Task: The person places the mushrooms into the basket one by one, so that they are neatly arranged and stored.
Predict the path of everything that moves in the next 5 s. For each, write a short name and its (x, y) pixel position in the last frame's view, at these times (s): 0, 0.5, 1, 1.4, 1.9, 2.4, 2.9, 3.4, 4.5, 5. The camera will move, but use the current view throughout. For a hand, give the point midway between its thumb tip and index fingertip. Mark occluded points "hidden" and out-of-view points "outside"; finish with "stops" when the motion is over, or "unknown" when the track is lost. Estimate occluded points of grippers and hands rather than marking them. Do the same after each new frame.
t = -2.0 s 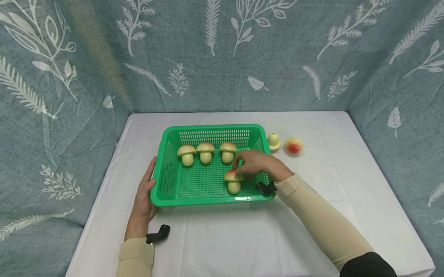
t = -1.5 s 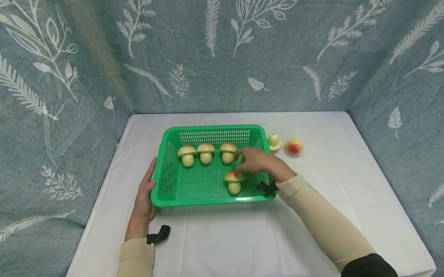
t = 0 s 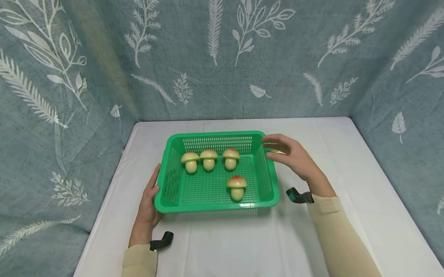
right hand: (255, 146) (280, 145) (297, 149) (308, 150) (309, 149) (308, 143) (305, 143) (300, 144) (289, 147) (285, 149)

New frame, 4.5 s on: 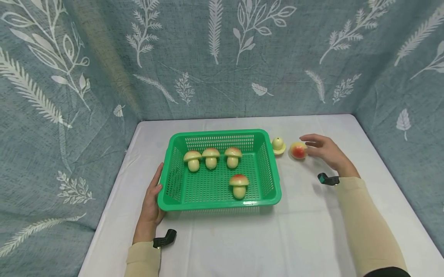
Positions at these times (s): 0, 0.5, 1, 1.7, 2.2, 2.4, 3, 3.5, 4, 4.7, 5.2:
toy mushroom with red-tipped cap: (298, 151) (299, 151) (300, 151) (301, 151) (307, 147) (310, 147) (312, 146) (307, 142) (306, 139) (301, 137) (293, 134)
right hand: (291, 145) (287, 147) (287, 148) (288, 147) (294, 142) (298, 140) (303, 140) (300, 136) (299, 132) (294, 131) (286, 128)

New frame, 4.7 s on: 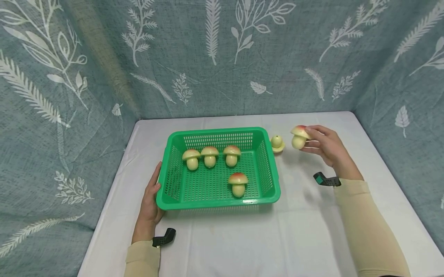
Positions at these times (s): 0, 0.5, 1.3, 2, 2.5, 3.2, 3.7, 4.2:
toy mushroom with red-tipped cap: (300, 136) (291, 134) (278, 134) (271, 134) (263, 136) (251, 136) (248, 138) (245, 141)
right hand: (293, 129) (284, 127) (272, 126) (264, 127) (256, 128) (246, 128) (240, 129) (237, 133)

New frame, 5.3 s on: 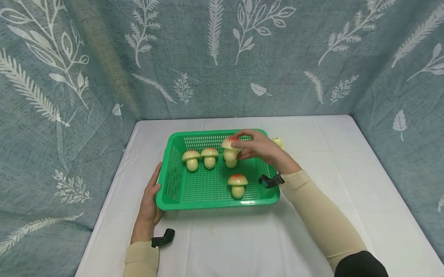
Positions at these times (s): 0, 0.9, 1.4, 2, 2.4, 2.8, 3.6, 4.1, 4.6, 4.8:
toy mushroom with red-tipped cap: (231, 148) (220, 156) (215, 160) (211, 164) (210, 168) (209, 172) (208, 179) (208, 182) stops
right hand: (224, 141) (212, 149) (207, 153) (202, 159) (201, 163) (200, 166) (199, 172) (200, 175) stops

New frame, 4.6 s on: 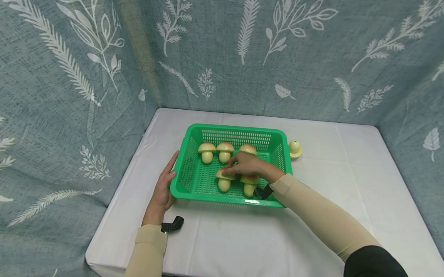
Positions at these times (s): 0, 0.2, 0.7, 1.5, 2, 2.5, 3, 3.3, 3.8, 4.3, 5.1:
right hand: (217, 171) (217, 172) (218, 174) (221, 164) (227, 159) (233, 149) (242, 143) (247, 140) (261, 139) (274, 137) (300, 137)

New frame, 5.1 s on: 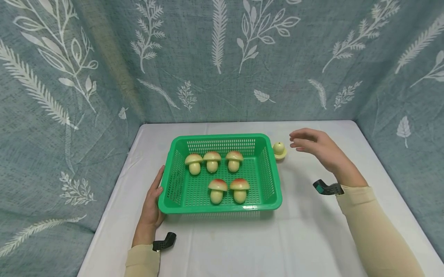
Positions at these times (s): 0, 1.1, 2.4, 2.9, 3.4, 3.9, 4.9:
right hand: (280, 138) (292, 140) (287, 141) (281, 140) (274, 141) (268, 141) (263, 153)

